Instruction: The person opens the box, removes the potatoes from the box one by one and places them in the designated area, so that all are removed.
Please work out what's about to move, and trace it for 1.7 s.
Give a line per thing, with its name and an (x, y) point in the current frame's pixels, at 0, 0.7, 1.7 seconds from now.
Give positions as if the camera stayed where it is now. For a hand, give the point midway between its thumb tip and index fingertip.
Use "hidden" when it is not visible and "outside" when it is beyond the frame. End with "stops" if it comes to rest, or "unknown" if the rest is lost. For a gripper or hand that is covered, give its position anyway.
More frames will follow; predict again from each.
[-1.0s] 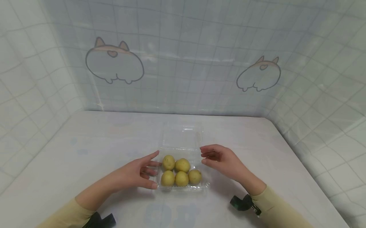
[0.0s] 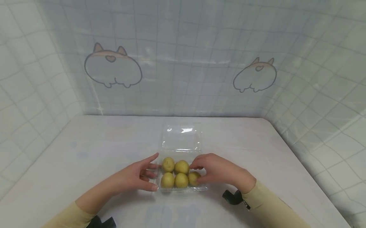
small yellow potato: (194, 179) (193, 175) (206, 145)
right hand: (188, 179) (188, 179) (198, 147)

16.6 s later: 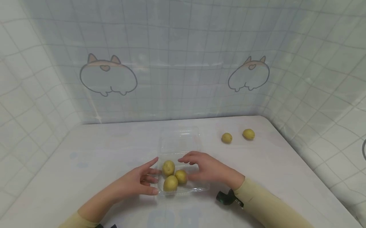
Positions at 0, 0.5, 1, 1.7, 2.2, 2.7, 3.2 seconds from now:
small yellow potato: (181, 177) (181, 177) (181, 177) (184, 171) (188, 162) (197, 152) (211, 149)
right hand: (177, 171) (175, 178) (174, 181) (177, 175) (182, 166) (190, 155) (204, 150)

